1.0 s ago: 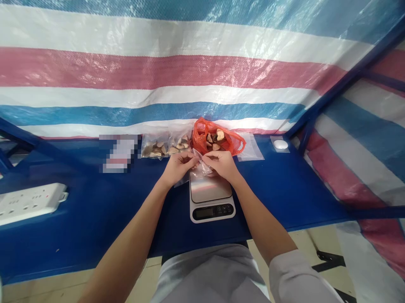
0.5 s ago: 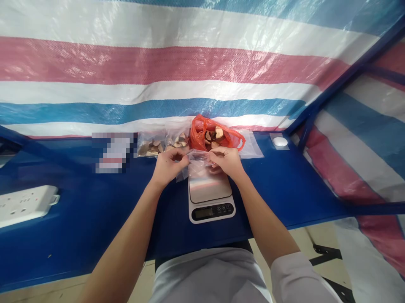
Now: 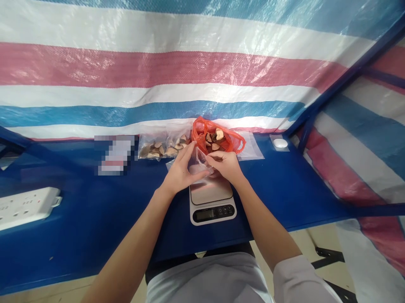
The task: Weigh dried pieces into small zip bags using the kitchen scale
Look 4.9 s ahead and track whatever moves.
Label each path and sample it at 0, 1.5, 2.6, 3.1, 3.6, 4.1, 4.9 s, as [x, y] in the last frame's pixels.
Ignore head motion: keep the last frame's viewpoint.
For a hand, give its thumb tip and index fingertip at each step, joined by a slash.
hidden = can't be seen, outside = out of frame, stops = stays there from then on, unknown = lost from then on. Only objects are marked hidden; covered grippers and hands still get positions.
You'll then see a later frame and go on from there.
clear zip bag: [198, 167] [195, 165] [193, 165] [190, 162] [188, 153] [183, 153] [182, 153]
left hand: [208, 173]/[198, 142] [205, 168]/[196, 145] [205, 167]/[196, 144] [199, 162]/[191, 145] [200, 150]/[190, 134] [193, 149]/[185, 134] [193, 149]/[185, 136]
right hand: [207, 159]/[205, 162] [199, 156]/[197, 158] [192, 161]/[190, 164] [212, 145]/[210, 146] [209, 142]/[205, 141] [200, 148]/[194, 146] [204, 147]/[199, 146]

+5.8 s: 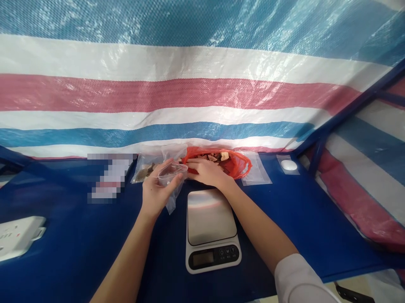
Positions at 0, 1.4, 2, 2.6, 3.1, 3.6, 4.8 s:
clear zip bag: [171, 181] [176, 181] [180, 183] [189, 185] [188, 190] [189, 185] [192, 185]
dark-edged dried piece: hidden hidden [211, 165] [207, 169] [194, 179] hidden hidden
left hand: [183, 173]/[174, 159] [188, 175]/[180, 161] [192, 180]/[184, 161] [203, 183]/[197, 161] [206, 188]/[200, 166] [202, 185]/[195, 165] [204, 182]/[197, 164]
right hand: [184, 174]/[180, 168] [204, 169]/[199, 168] [212, 169]/[209, 171] [210, 169]/[206, 169] [196, 181]/[192, 186] [207, 173]/[200, 172] [218, 171]/[215, 166]

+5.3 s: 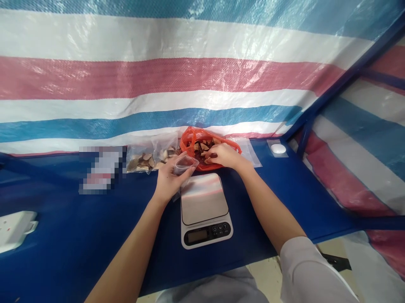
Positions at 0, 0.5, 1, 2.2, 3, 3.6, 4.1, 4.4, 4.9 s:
small pale dried slice: [208, 160] [203, 156] [188, 166] hidden hidden hidden hidden hidden hidden
large pale dried slice: hidden hidden hidden hidden hidden hidden [203, 148] [196, 153] [190, 164]
left hand: [195, 168]/[188, 154] [196, 170]/[192, 157] [199, 173]/[196, 163] [192, 169]/[187, 155] stops
right hand: [208, 160]/[203, 160] [202, 156]/[200, 157] [190, 165]/[185, 168] [213, 150]/[206, 148] [206, 153]/[201, 152] [203, 153]/[202, 152] [205, 150]/[201, 148] [199, 155]/[194, 152] [195, 166]/[187, 162]

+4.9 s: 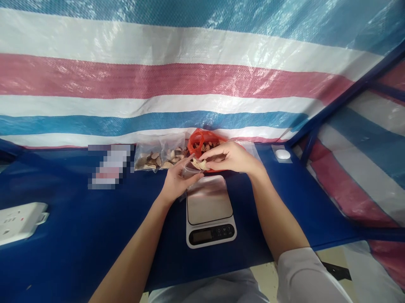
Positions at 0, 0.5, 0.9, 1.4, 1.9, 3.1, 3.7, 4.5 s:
large pale dried slice: [200, 165] [199, 171] [193, 170] hidden hidden hidden hidden hidden
right hand: [205, 167]/[197, 163] [204, 173]/[195, 169] [199, 172]/[190, 172] [224, 152]/[217, 149] [214, 150]/[207, 148] [208, 155]/[207, 154] [210, 154]/[208, 154] [210, 149]/[208, 149]

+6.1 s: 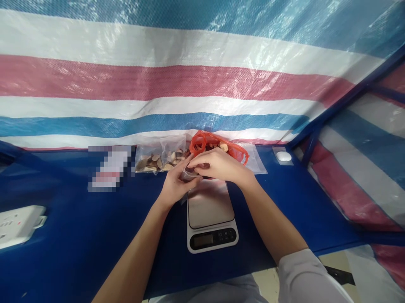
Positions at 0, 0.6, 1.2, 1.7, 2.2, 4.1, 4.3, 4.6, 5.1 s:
clear zip bag: [189, 178] [184, 172] [184, 171] [185, 172] [186, 173] [184, 179] [187, 178] [201, 179] [210, 190]
left hand: [202, 178]/[196, 155] [195, 170]/[188, 152] [192, 169]/[185, 153] [194, 170]/[187, 153] [195, 169]/[187, 154] [200, 176]/[193, 156] [202, 179]/[194, 157] [204, 185]/[200, 158] [200, 197]/[197, 174]
right hand: [198, 167]/[191, 171] [220, 154]/[213, 152] [199, 159]/[196, 154] [202, 156]/[203, 154] [209, 158]/[207, 156] [191, 175]/[188, 178] [194, 170]/[191, 174] [213, 178]/[209, 176] [233, 185]/[230, 184]

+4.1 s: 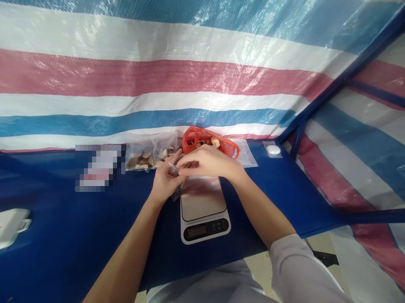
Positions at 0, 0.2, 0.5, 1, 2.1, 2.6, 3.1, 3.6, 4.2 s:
clear zip bag: [175, 175] [179, 173] [192, 174] [202, 184] [204, 181] [204, 181] [204, 181] [204, 181] [208, 185]
left hand: [192, 171]/[184, 152] [194, 174]/[185, 152] [196, 180]/[191, 154] [193, 191]/[189, 170] [174, 191]/[171, 175] [175, 191]/[174, 175] unknown
right hand: [182, 169]/[179, 173] [185, 165]/[182, 169] [203, 171]/[199, 170] [223, 178]/[221, 177] [231, 181]/[229, 171] [231, 181]/[229, 171] [232, 181]/[229, 171] [237, 177]/[232, 171] [226, 184]/[225, 177]

